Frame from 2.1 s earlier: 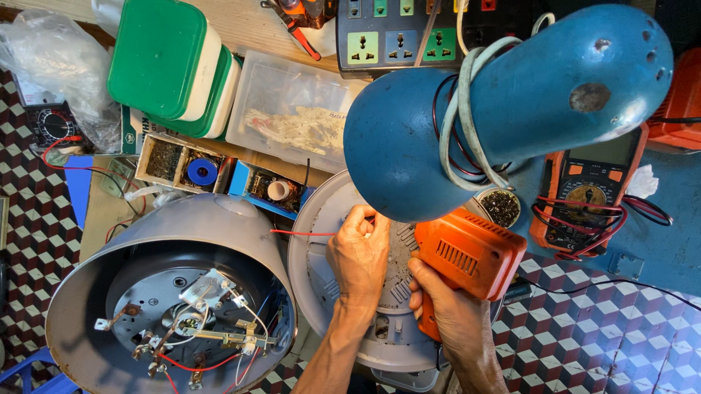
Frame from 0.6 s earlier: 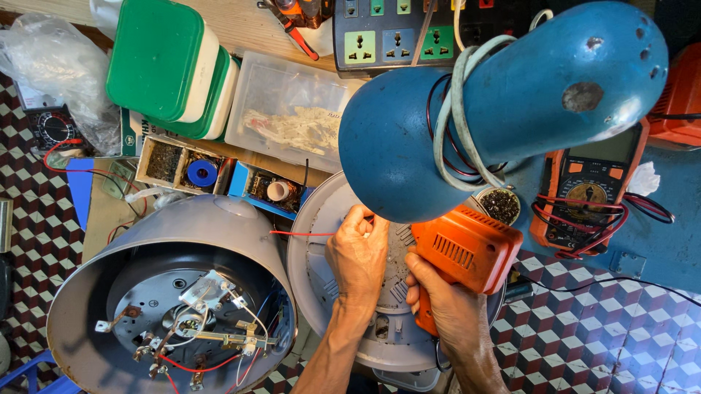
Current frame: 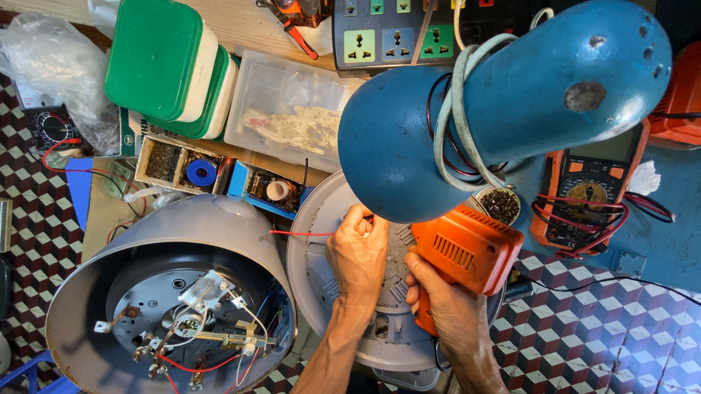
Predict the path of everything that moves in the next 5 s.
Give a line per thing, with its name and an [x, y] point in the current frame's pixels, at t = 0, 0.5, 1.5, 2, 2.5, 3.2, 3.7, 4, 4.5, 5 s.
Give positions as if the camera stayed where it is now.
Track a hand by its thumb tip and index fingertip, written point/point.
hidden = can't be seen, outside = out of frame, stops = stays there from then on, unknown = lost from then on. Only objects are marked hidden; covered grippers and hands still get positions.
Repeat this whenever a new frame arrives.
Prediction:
orange soldering gun: [464, 254] [467, 255] [466, 256] [465, 256] [480, 261] [583, 314] [559, 290] [565, 293] [564, 297] [560, 301]
short red wire: [303, 233] [303, 233] [302, 233] [300, 236] [302, 236] [294, 236] [291, 235] stops
left hand: [387, 208]/[380, 219] [385, 207]/[379, 218] [383, 207]/[378, 220] [382, 206]/[377, 220] [382, 205]/[376, 219] [377, 203]/[372, 210] [373, 204]/[371, 211] [372, 204]/[370, 211] stops
right hand: [412, 259]/[409, 254] [414, 262]/[413, 256] [413, 262]/[412, 258] [413, 262]/[412, 259] [421, 266]/[416, 261] [515, 292]/[524, 285] [496, 281]/[502, 275] [498, 282]/[508, 275] [498, 286]/[500, 283] [495, 290]/[492, 294]

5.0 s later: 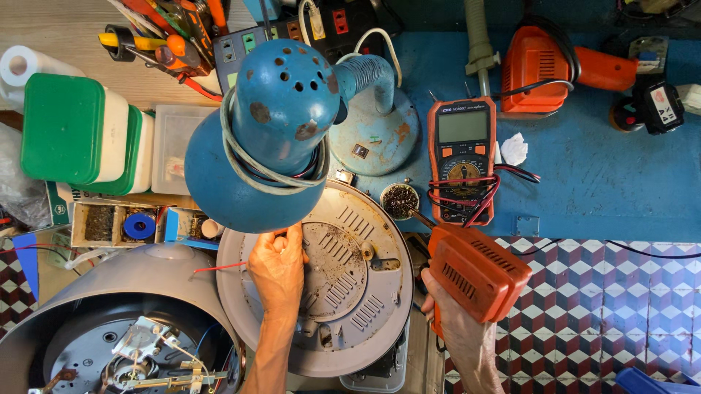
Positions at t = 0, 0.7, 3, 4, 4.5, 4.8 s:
orange soldering gun: [473, 274] [477, 279] [604, 205] hidden hidden hidden
round grey vented cooker base cover: [315, 279] [315, 279] [315, 279] [309, 281] [303, 289] [301, 296]
short red wire: [223, 267] [223, 267] [233, 260] [275, 215] hidden hidden
left hand: [298, 222]/[300, 229] [297, 221]/[298, 229] [299, 214]/[297, 216] [265, 219]/[258, 210] [265, 219]/[255, 215] [266, 210]/[257, 212]

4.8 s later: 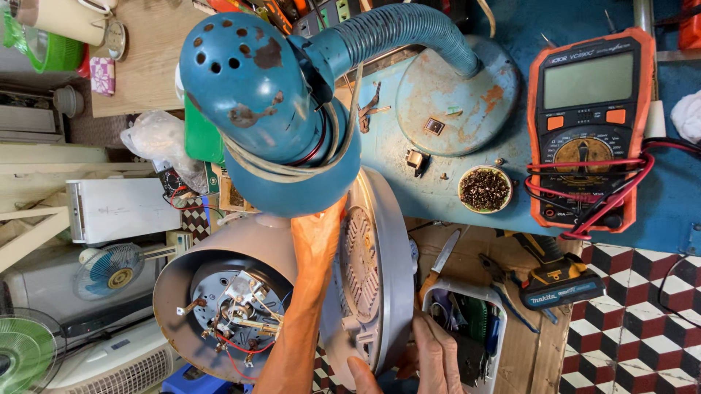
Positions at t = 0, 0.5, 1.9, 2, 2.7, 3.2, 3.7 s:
left hand: [345, 190]/[340, 191] [341, 197]/[338, 203] [339, 198]/[335, 200] [340, 197]/[335, 199] [341, 200]/[336, 200] [340, 200]/[337, 206] [342, 202]/[341, 207]
right hand: [360, 359]/[423, 303] [358, 367]/[417, 319] [347, 359]/[407, 312] [346, 361]/[409, 311] [366, 362]/[425, 314] [357, 365]/[417, 316] [389, 358]/[441, 313]

